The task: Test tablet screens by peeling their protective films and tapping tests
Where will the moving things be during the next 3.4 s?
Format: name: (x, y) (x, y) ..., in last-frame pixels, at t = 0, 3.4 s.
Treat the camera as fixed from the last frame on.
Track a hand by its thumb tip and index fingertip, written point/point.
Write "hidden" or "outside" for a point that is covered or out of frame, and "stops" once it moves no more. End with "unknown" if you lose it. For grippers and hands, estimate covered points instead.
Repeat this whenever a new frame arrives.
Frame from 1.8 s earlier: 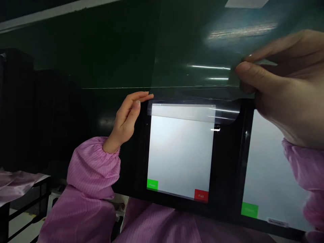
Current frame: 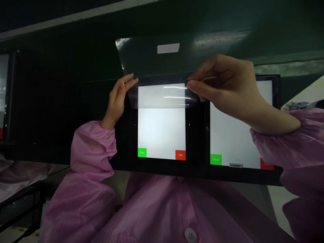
clear protective film: (159, 69) (143, 132)
left hand: (120, 84)/(133, 76) (116, 149)/(115, 138)
right hand: (185, 88)/(193, 83) (246, 54)/(240, 60)

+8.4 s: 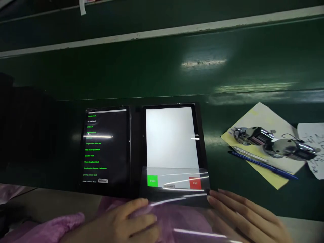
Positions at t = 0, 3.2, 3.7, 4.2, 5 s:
clear protective film: (180, 206) hidden (120, 209) stops
left hand: (154, 242)/(161, 238) (82, 113)/(97, 113) (89, 120)/(92, 113) (86, 177)/(85, 156) (78, 154)/(72, 134)

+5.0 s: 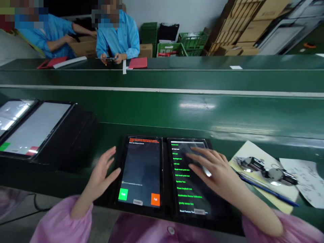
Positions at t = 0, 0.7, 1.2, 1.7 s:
left hand: (119, 166)/(115, 149) (133, 145)/(135, 141) (133, 147)/(135, 142) (128, 132)/(127, 125)
right hand: (190, 164)/(185, 155) (178, 147)/(176, 146) (182, 149)/(177, 146) unknown

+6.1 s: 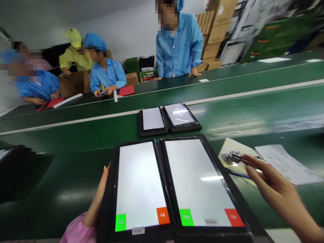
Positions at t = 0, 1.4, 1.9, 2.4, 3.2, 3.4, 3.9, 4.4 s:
clear protective film: (200, 181) hidden (176, 218) (178, 175) (180, 131) (179, 129) (174, 126) (177, 122)
left hand: (106, 161)/(117, 157) (148, 177)/(150, 162) (145, 207)/(163, 209) (169, 149)/(175, 143) (192, 231)/outside (186, 230)/outside (194, 230)/outside (152, 148)/(147, 144)

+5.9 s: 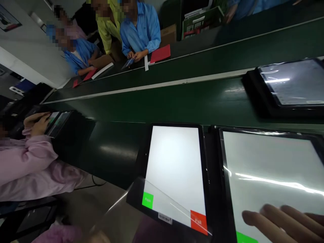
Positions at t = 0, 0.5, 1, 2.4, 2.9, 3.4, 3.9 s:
clear protective film: hidden hidden (171, 168) (177, 117) (187, 91) (187, 87) (175, 151)

